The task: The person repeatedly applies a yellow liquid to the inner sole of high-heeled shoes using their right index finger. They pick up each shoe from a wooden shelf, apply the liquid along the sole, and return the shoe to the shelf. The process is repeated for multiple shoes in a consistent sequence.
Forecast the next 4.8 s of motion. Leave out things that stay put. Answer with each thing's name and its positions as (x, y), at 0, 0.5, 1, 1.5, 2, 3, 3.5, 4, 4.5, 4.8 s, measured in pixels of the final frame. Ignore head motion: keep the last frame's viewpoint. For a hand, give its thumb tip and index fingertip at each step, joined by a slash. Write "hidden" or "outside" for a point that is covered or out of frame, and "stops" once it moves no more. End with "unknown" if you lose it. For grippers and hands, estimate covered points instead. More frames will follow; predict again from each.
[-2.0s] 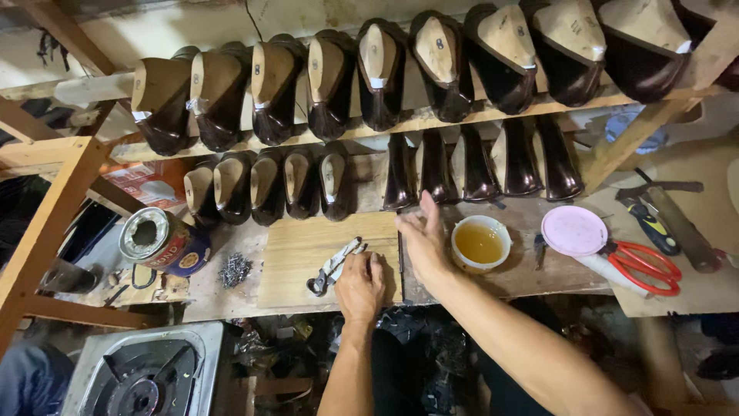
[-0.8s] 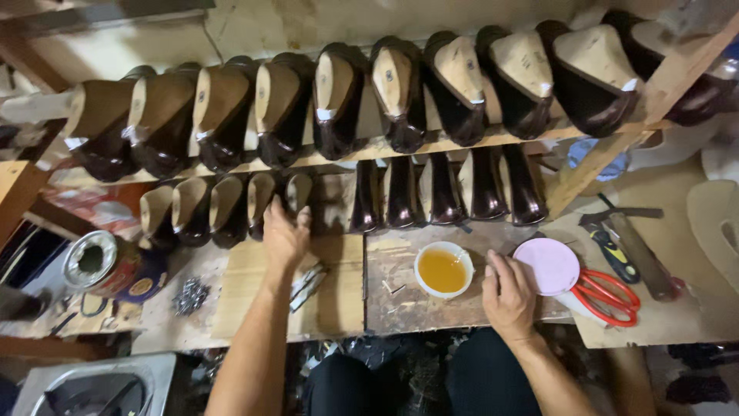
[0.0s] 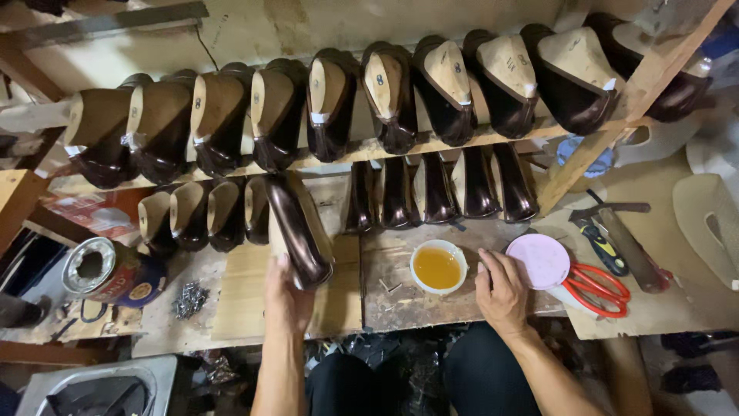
glossy dark brown shoe on a wooden last: (299, 229) (318, 313) (313, 362) (306, 380) (302, 397) outside outside outside outside outside
left hand: (281, 252)/(292, 244) (300, 348)/(314, 304) (290, 380)/(303, 327) (283, 382)/(303, 345) (278, 396)/(297, 356) (296, 401)/(317, 356) (299, 404)/(313, 358) outside/(322, 392) outside/(330, 414) outside/(329, 411)
right hand: (482, 265)/(482, 248) (469, 296)/(469, 277) (432, 315)/(434, 296) (378, 341)/(394, 307) (383, 348)/(403, 329) outside outside outside outside outside

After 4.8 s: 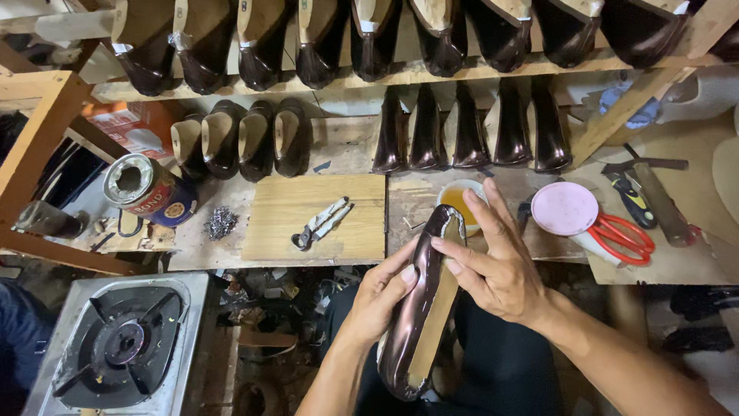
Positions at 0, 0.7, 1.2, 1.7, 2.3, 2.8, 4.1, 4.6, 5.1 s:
glossy dark brown shoe on a wooden last: (423, 303) (403, 260) (398, 249) (405, 247) (411, 273) (417, 287) (423, 312) (423, 326) (433, 332)
left hand: (414, 272)/(422, 240) (379, 234)/(391, 213) (375, 223)/(386, 202) (380, 225)/(391, 203) (393, 241)/(407, 220) (401, 250)/(418, 240) (404, 295)/(406, 255) (408, 312)/(409, 263) (429, 332)/(421, 275)
right hand: (451, 262)/(437, 243) (451, 235)/(454, 201) (452, 224)/(459, 212) (414, 332)/(396, 300) (425, 358)/(402, 339) (427, 381)/(412, 368) (439, 292)/(428, 256) (432, 316)/(415, 299) (456, 297)/(439, 277)

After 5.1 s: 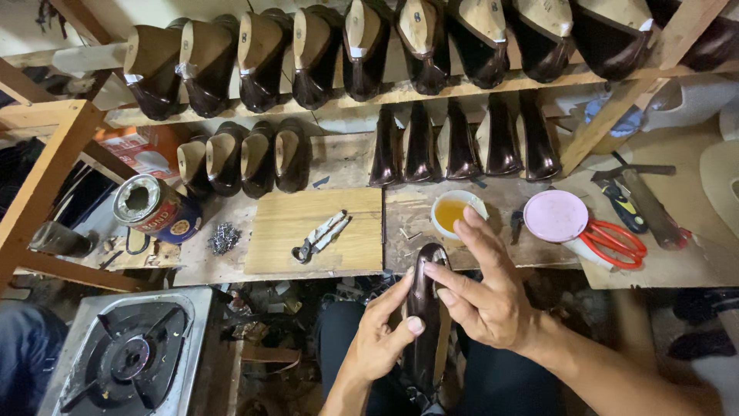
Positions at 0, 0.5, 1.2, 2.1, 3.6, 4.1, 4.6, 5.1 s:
glossy dark brown shoe on a wooden last: (427, 324) (424, 320) (373, 285) (385, 292) (404, 292) (402, 298) (393, 287) (386, 286)
left hand: (423, 323)/(414, 271) (422, 327)/(411, 275) (319, 286)/(339, 259) (349, 287)/(374, 257) (374, 279)/(396, 260) (368, 278)/(394, 263) (363, 281)/(377, 252) (350, 294)/(366, 253)
right hand: (444, 285)/(427, 266) (440, 291)/(425, 266) (435, 291)/(421, 260) (438, 237)/(448, 214) (399, 364)/(380, 342) (391, 376)/(376, 356) (401, 361)/(383, 339) (405, 329)/(391, 311)

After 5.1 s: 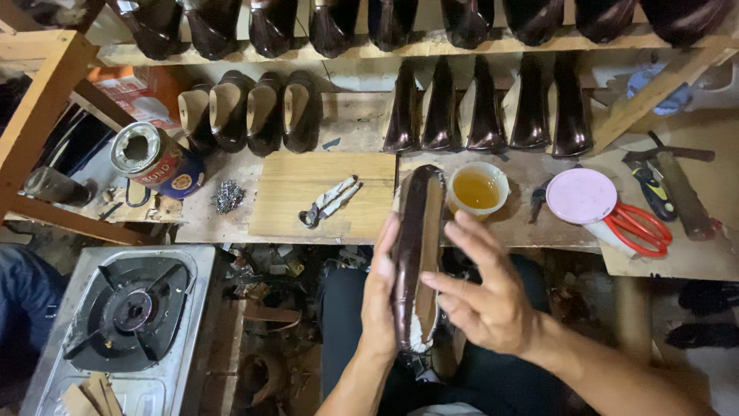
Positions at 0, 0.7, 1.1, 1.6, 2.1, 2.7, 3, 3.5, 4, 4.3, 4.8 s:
glossy dark brown shoe on a wooden last: (418, 257) (398, 279) (404, 283) (430, 287) (416, 277) (422, 290) (428, 301) (433, 315) (422, 308) (406, 315) (412, 309)
left hand: (381, 262)/(397, 220) (360, 273)/(371, 234) (371, 275)/(384, 239) (396, 275)/(409, 241) (386, 262)/(396, 232) (394, 288)/(400, 246) (399, 302)/(406, 257) (404, 318)/(414, 266) (387, 304)/(406, 257) (366, 305)/(404, 258) (379, 302)/(405, 256)
right hand: (439, 303)/(425, 284) (466, 207)/(480, 191) (479, 201)/(485, 207) (446, 274)/(430, 224) (423, 332)/(406, 309) (432, 334)/(413, 318) (440, 314)/(425, 297) (458, 272)/(447, 252) (479, 231)/(473, 219) (467, 223)/(482, 213) (460, 267)/(446, 234)

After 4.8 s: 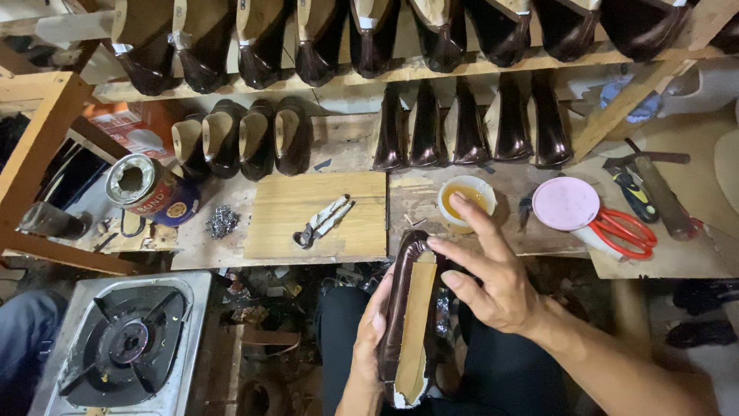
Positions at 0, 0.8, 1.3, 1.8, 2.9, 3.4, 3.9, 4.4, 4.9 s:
glossy dark brown shoe on a wooden last: (410, 318) (407, 324) (400, 314) (379, 339) (383, 314) (377, 321) (407, 301) (393, 292) (387, 292)
left hand: (377, 313)/(400, 267) (381, 310)/(398, 273) (379, 296)/(388, 266) (346, 319)/(384, 272) (350, 298)/(383, 264) (343, 305)/(380, 270) (375, 282)/(399, 250) (364, 272)/(387, 243) (357, 276)/(376, 245)
right hand: (452, 274)/(437, 243) (425, 306)/(406, 284) (413, 371)/(391, 351) (464, 232)/(475, 221) (434, 258)/(430, 247) (460, 219)/(466, 218) (423, 337)/(402, 323) (421, 366)/(402, 344) (414, 346)/(398, 315)

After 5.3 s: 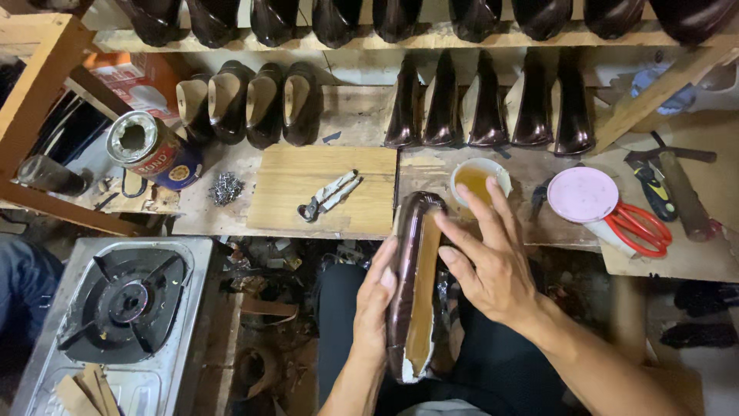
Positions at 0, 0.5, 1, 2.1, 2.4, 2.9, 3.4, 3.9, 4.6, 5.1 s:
glossy dark brown shoe on a wooden last: (415, 287) (390, 254) (418, 261) (379, 61) (379, 62) (382, 52) stops
left hand: (381, 277)/(394, 238) (327, 280)/(346, 223) (346, 275)/(368, 263) (349, 75)/(361, 67) (355, 90)/(361, 81) (345, 119)/(343, 111) (400, 227)/(411, 189) (437, 273)/(449, 233) (434, 227)/(446, 199) (330, 70)/(291, 48)
right hand: (447, 254)/(440, 225) (467, 292)/(460, 228) (504, 225)/(507, 174) (523, 173)/(538, 150) (522, 175)/(534, 154) (523, 179)/(532, 161) (519, 177)/(527, 161) (516, 162)/(522, 145) (508, 167)/(522, 144) (512, 164)/(527, 142)

